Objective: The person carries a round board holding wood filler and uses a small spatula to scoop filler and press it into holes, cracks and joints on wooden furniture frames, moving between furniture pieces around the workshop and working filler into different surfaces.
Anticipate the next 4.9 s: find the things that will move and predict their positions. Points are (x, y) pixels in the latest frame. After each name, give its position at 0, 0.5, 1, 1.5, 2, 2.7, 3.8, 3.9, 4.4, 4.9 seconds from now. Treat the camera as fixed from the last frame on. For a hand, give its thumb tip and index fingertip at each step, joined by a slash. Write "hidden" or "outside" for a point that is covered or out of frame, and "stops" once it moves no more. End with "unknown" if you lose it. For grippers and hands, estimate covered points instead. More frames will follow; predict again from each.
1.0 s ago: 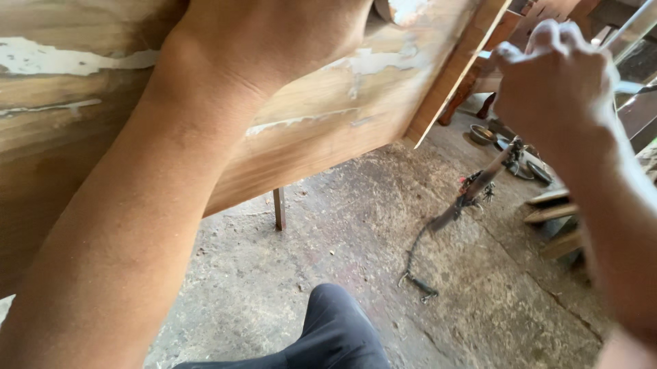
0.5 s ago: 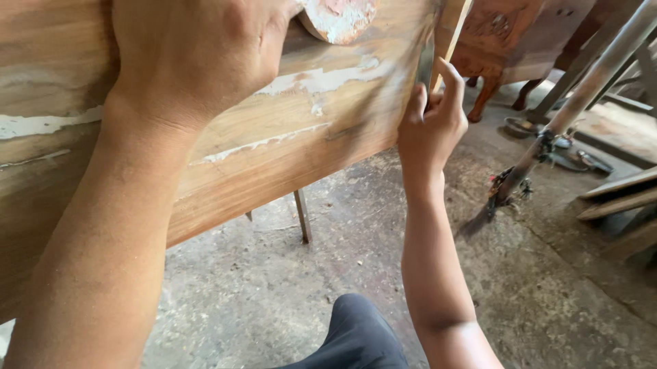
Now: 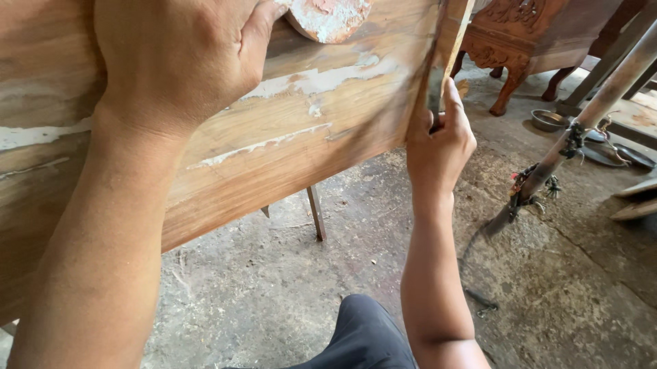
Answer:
small metal spatula: (435, 90) (423, 56) (428, 48) (435, 51) (431, 87) (424, 74) (414, 90) (416, 101) (414, 61) (422, 48)
right hand: (433, 107)/(450, 84) (413, 92)/(431, 59) (408, 84)/(430, 53) (430, 88)/(446, 55) (425, 104)/(438, 72) (410, 105)/(427, 80) (405, 113)/(422, 86) (409, 116)/(424, 93) (403, 93)/(415, 64) (411, 70)/(419, 38)

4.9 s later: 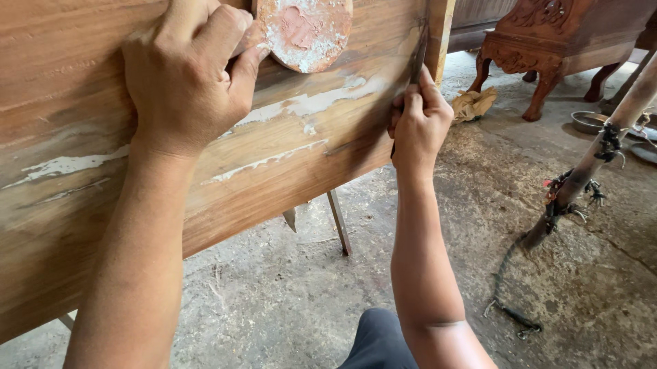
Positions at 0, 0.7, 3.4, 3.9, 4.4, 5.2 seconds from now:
round wooden filler board: (304, 27) (303, 26) (310, 43) (308, 52) (289, 47) (279, 47)
small metal spatula: (417, 66) (469, 58) (495, 17) (450, 137) (370, 138) (362, 108)
left hand: (244, 43)/(235, 47) (245, 39)/(235, 47) (243, 52)/(242, 48) (238, 60)/(235, 58) (228, 48)/(230, 26) (221, 66)/(213, 56)
right hand: (408, 87)/(413, 58) (476, 74)/(467, 54) (509, 27)/(496, 18) (457, 151)/(454, 142) (380, 155)/(374, 138) (365, 141)/(360, 119)

